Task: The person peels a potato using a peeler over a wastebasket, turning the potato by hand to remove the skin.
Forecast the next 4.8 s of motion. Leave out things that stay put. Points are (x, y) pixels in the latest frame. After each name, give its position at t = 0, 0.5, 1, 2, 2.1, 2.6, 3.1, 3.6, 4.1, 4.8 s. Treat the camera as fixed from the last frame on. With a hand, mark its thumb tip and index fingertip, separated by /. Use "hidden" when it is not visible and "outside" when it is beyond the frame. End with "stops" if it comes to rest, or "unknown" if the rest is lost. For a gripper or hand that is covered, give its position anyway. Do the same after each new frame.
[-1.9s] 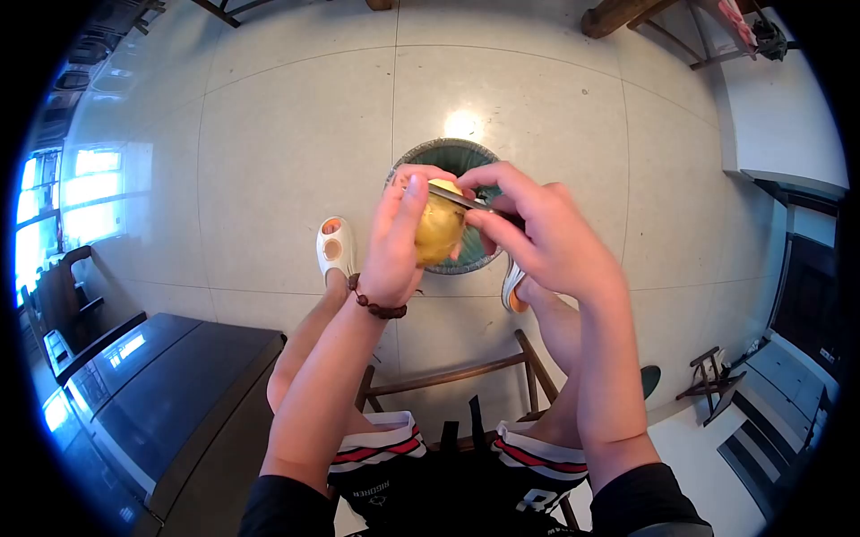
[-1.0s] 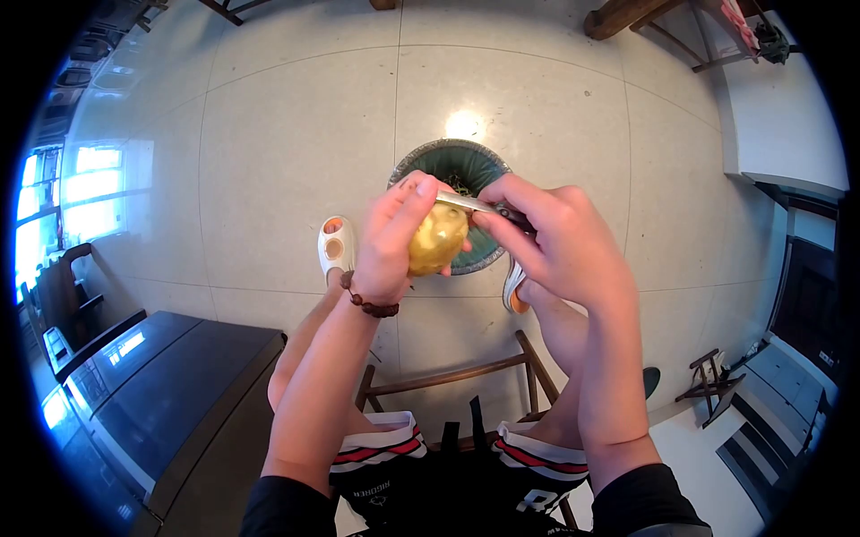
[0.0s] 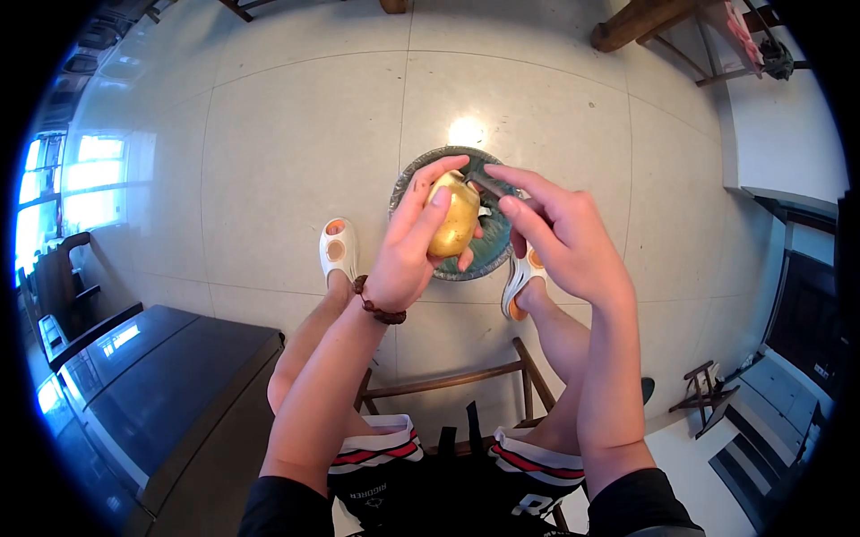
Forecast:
yellow potato: (453, 215) (454, 222) (455, 235) (436, 221) (441, 219) (441, 210) (452, 212) (458, 217) (461, 229) (467, 253)
metal peeler with dark handle: (494, 189) (480, 216) (490, 215) (508, 199) (500, 205) (512, 188) (486, 221) (486, 222) (495, 221) (507, 230)
left hand: (444, 187)/(463, 160) (434, 183)/(470, 165) (443, 182)/(473, 191) (411, 175)/(448, 172) (419, 178)/(456, 167) (413, 170)/(452, 166) (407, 175)/(457, 160) (430, 181)/(465, 167) (434, 181)/(471, 181) (462, 199)/(489, 215)
right hand: (503, 205)/(494, 181) (479, 229)/(475, 176) (490, 227)/(478, 202) (510, 209)/(527, 215) (498, 220)/(505, 219) (511, 203)/(510, 175) (484, 233)/(483, 187) (483, 236)/(476, 183) (490, 234)/(480, 195) (508, 240)/(502, 220)

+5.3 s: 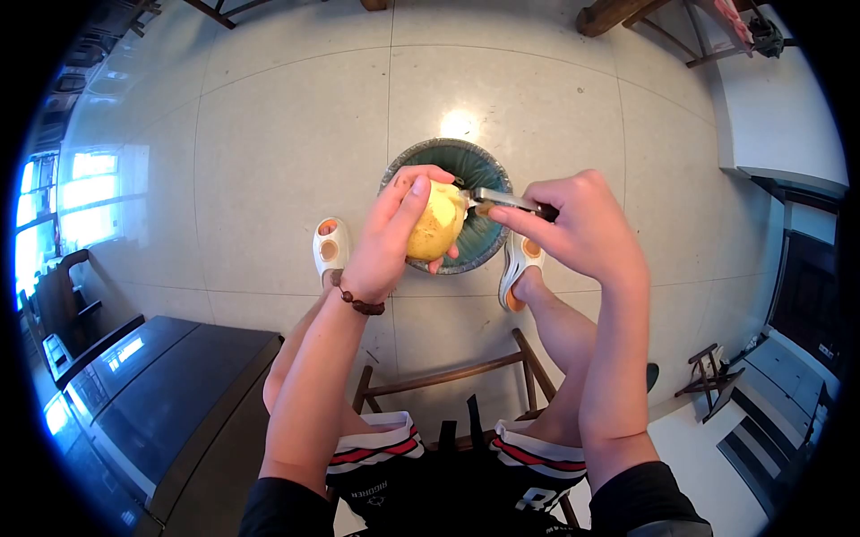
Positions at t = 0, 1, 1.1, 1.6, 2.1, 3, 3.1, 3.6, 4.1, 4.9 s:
yellow potato: (435, 222) (433, 211) (435, 217) (438, 208) (451, 235) (441, 235) (442, 235) (442, 238) (424, 216) (421, 194)
metal peeler with dark handle: (511, 203) (469, 211) (473, 204) (474, 217) (498, 195) (487, 223) (487, 223) (499, 207) (491, 201) (485, 190)
left hand: (415, 175)/(450, 180) (397, 172)/(437, 158) (405, 177)/(444, 163) (407, 176)/(441, 157) (444, 197)/(463, 190) (439, 195)/(462, 187) (434, 193)/(460, 188) (435, 194)/(462, 197) (395, 166)/(433, 174) (398, 172)/(404, 165)
right hand: (500, 220)/(539, 228) (466, 223)/(463, 178) (471, 221)/(466, 179) (468, 230)/(462, 175) (494, 208)/(487, 191) (484, 234)/(471, 195) (485, 237)/(472, 200) (495, 224)/(486, 206) (482, 224)/(518, 226) (456, 206)/(467, 177)

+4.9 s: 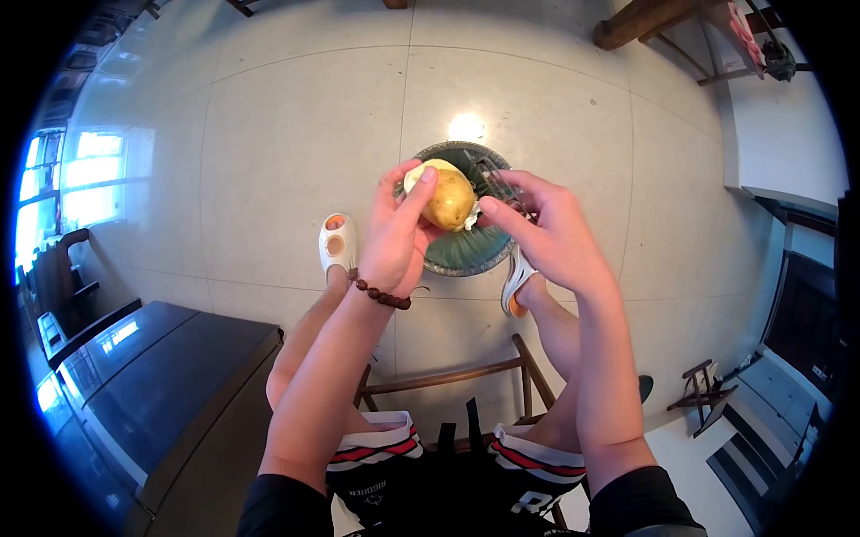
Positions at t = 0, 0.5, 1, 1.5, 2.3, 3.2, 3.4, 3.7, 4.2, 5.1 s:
yellow potato: (443, 196) (462, 206) (437, 204) (456, 200) (453, 198) (461, 214) (460, 220) (458, 227) (451, 232) (440, 229)
metal peeler with dark handle: (508, 196) (540, 175) (510, 180) (484, 199) (484, 219) (493, 209) (494, 207) (497, 206) (494, 209) (512, 183)
left hand: (423, 173)/(426, 165) (467, 221)/(445, 163) (459, 217)/(447, 168) (451, 189)/(460, 152) (434, 175)/(456, 148) (452, 181)/(472, 169) (451, 187)/(473, 172) (454, 186)/(471, 184) (445, 183)/(457, 191) (465, 204)/(462, 198)
right hand: (480, 211)/(489, 183) (497, 217)/(499, 178) (499, 191)/(497, 199) (485, 205)/(480, 159) (478, 231)/(478, 160) (490, 218)/(488, 187) (492, 218)/(488, 189) (493, 216)/(494, 201) (491, 216)/(487, 204) (511, 197)/(521, 195)

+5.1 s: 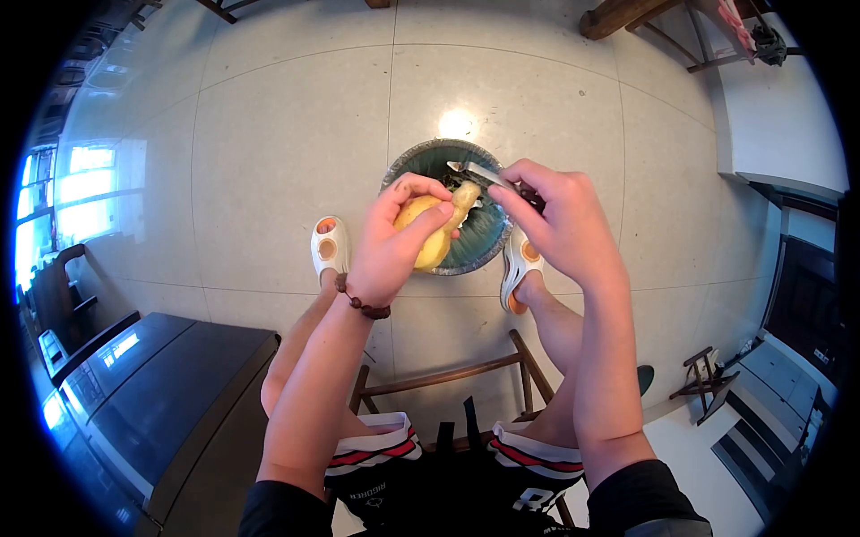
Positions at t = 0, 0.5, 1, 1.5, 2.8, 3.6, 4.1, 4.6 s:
yellow potato: (423, 231) (428, 219) (428, 222) (432, 210) (429, 233) stops
metal peeler with dark handle: (496, 180) (498, 179) (484, 190) (464, 214) (465, 207) (463, 210) stops
left hand: (448, 204)/(445, 198) (443, 211)/(438, 178) (429, 191)/(433, 176) (411, 175)/(436, 163) (414, 178)/(428, 184) (398, 172)/(427, 173) (402, 174)/(441, 187) (412, 179)/(434, 191)
right hand: (495, 194)/(506, 191) (499, 190)/(502, 183) (487, 201)/(477, 172) (462, 225)/(459, 180) (466, 219)/(455, 198) (462, 220)/(448, 196) (462, 220)/(451, 201) (462, 223)/(451, 206)

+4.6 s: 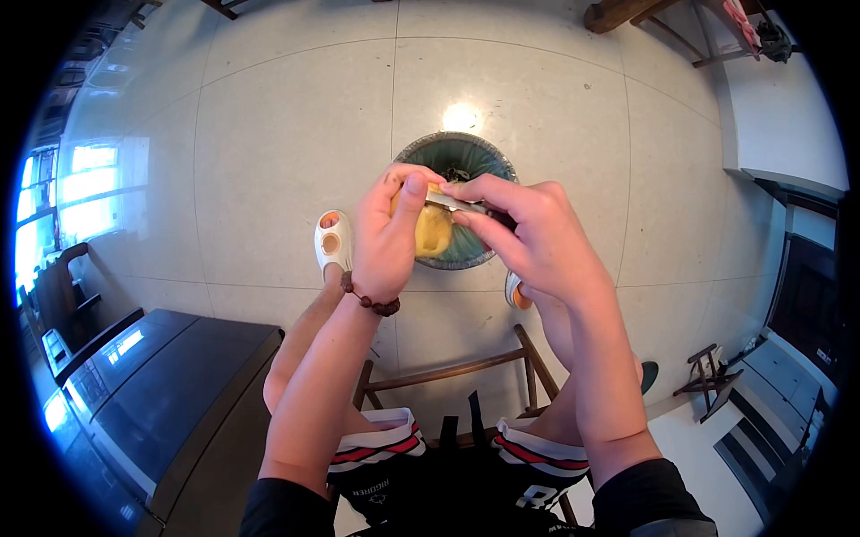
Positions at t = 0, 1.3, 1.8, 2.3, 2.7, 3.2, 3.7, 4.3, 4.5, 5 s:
yellow potato: (429, 224) (419, 222) (406, 218) (420, 204) (425, 196) (429, 204) (427, 210) (429, 228) (427, 216) (419, 209)
metal peeler with dark handle: (465, 207) (469, 191) (501, 191) (499, 175) (463, 203) (454, 214) (460, 208) (476, 184) (483, 184) (486, 191)
left hand: (415, 172)/(438, 184) (383, 169)/(428, 190) (347, 160)/(411, 176) (380, 162)/(417, 161) (391, 161)/(429, 150) (395, 171)/(439, 158) (411, 172)/(436, 160) (405, 172)/(439, 170) (390, 160)/(439, 166) (385, 157)/(427, 156)
right hand: (467, 217)/(455, 200) (472, 205)/(470, 197) (480, 200)/(522, 213) (492, 194)/(499, 193) (470, 212)/(461, 161) (454, 224)/(445, 157) (458, 218)/(445, 164) (469, 202)/(457, 168) (481, 195)/(478, 190) (476, 212)/(505, 217)

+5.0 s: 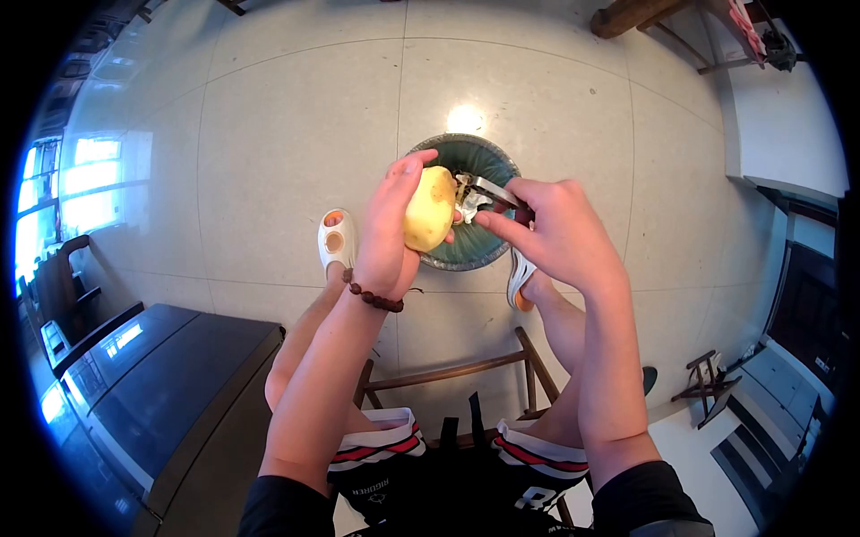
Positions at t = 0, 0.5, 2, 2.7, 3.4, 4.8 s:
yellow potato: (429, 209) (446, 214) (446, 231) (438, 235) (423, 234) (427, 243)
metal peeler with dark handle: (496, 193) (472, 209) (473, 205) (459, 199) (435, 205) (491, 188)
left hand: (397, 157)/(438, 157) (415, 168)/(456, 157) (416, 174)/(444, 174) (402, 162)/(436, 176) (376, 163)/(407, 187) (376, 155)/(423, 186)
right hand: (485, 215)/(514, 220) (472, 214)/(469, 166) (475, 217)/(462, 158) (456, 212)/(456, 169) (432, 217)/(440, 192) (451, 217)/(455, 198)

